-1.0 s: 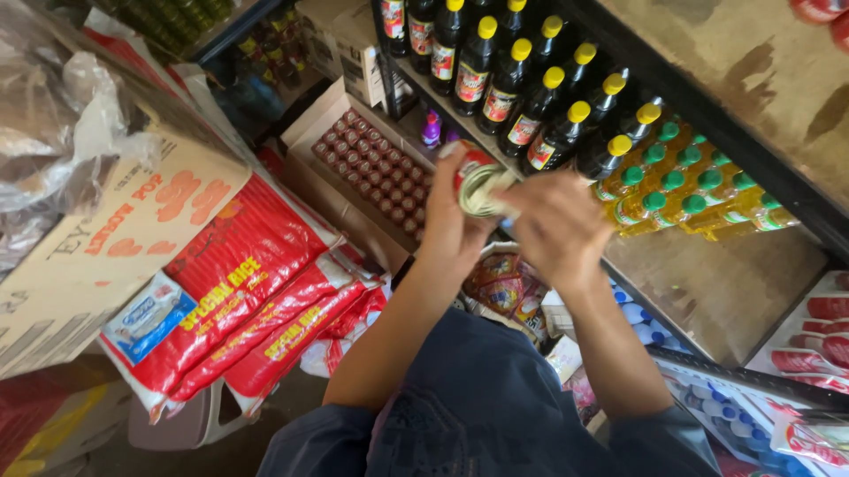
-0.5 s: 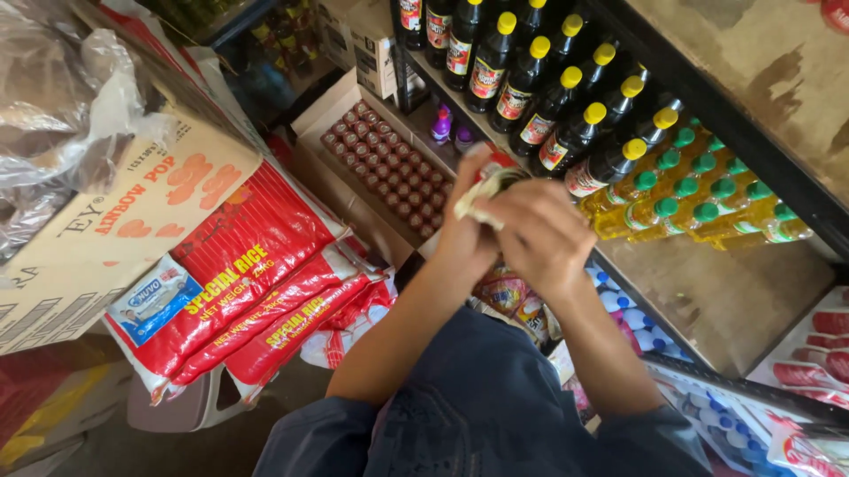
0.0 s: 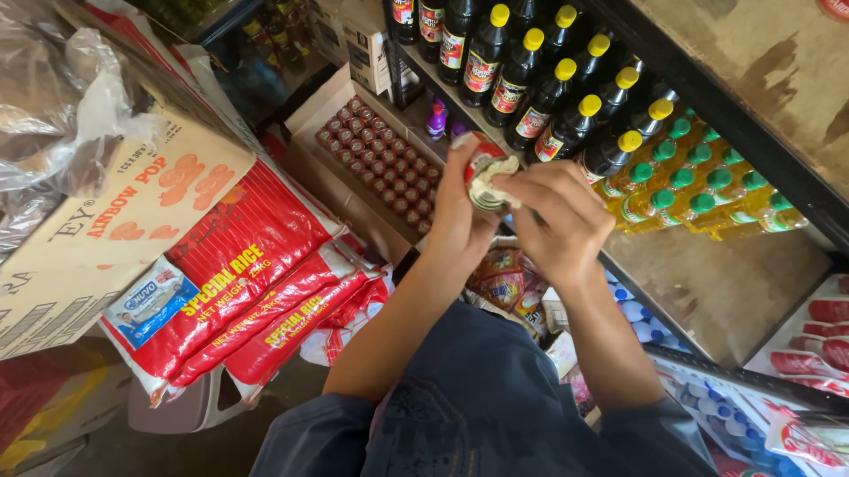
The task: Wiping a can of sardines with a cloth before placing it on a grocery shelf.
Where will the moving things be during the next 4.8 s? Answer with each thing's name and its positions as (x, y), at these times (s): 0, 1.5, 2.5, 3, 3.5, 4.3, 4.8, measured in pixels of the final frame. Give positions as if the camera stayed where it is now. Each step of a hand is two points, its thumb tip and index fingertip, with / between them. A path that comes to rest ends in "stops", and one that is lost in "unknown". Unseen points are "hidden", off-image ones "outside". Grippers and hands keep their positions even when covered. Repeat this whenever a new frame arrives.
red sardine can: (487, 175) (491, 170) (489, 180) (501, 199) (509, 207) (501, 201) (499, 208)
small cream cloth: (496, 183) (481, 202) (502, 203) (511, 181) (525, 169) (513, 179) (514, 168)
left hand: (474, 141)/(498, 151) (477, 143)/(502, 151) (485, 151)/(497, 139) (481, 166)/(490, 164) (499, 170)/(512, 165) (487, 163)/(507, 164) (487, 164)/(510, 165)
right hand: (512, 179)/(498, 184) (492, 198)/(484, 206) (510, 199)/(502, 195) (519, 183)/(517, 176) (524, 167)/(523, 153) (517, 176)/(516, 163) (511, 166)/(515, 154)

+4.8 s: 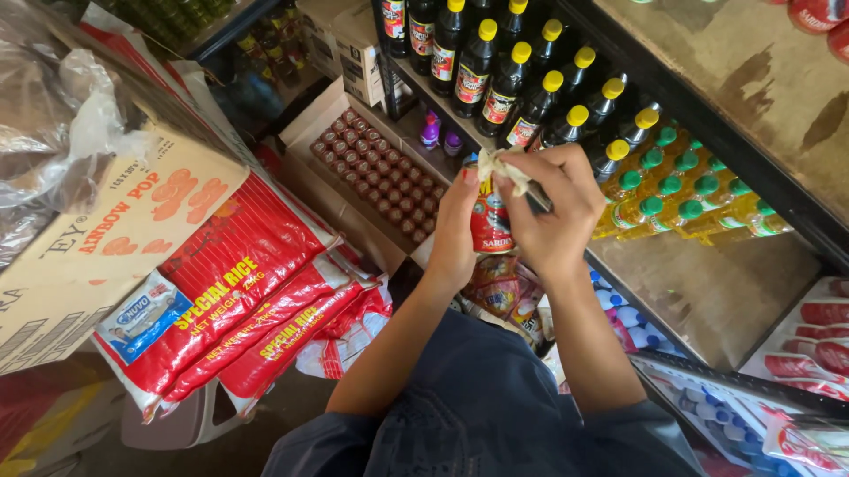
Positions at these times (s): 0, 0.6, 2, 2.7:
red sardine can: (490, 209) (471, 181) (464, 188) (452, 178)
small cream cloth: (501, 170) (480, 226) (484, 194) (467, 222)
left hand: (475, 167)/(498, 167) (457, 158)/(472, 142) (454, 155)/(466, 151) (441, 153)/(447, 146)
right hand: (499, 168)/(502, 156) (481, 224)/(474, 215) (482, 190)/(488, 180) (460, 224)/(464, 211)

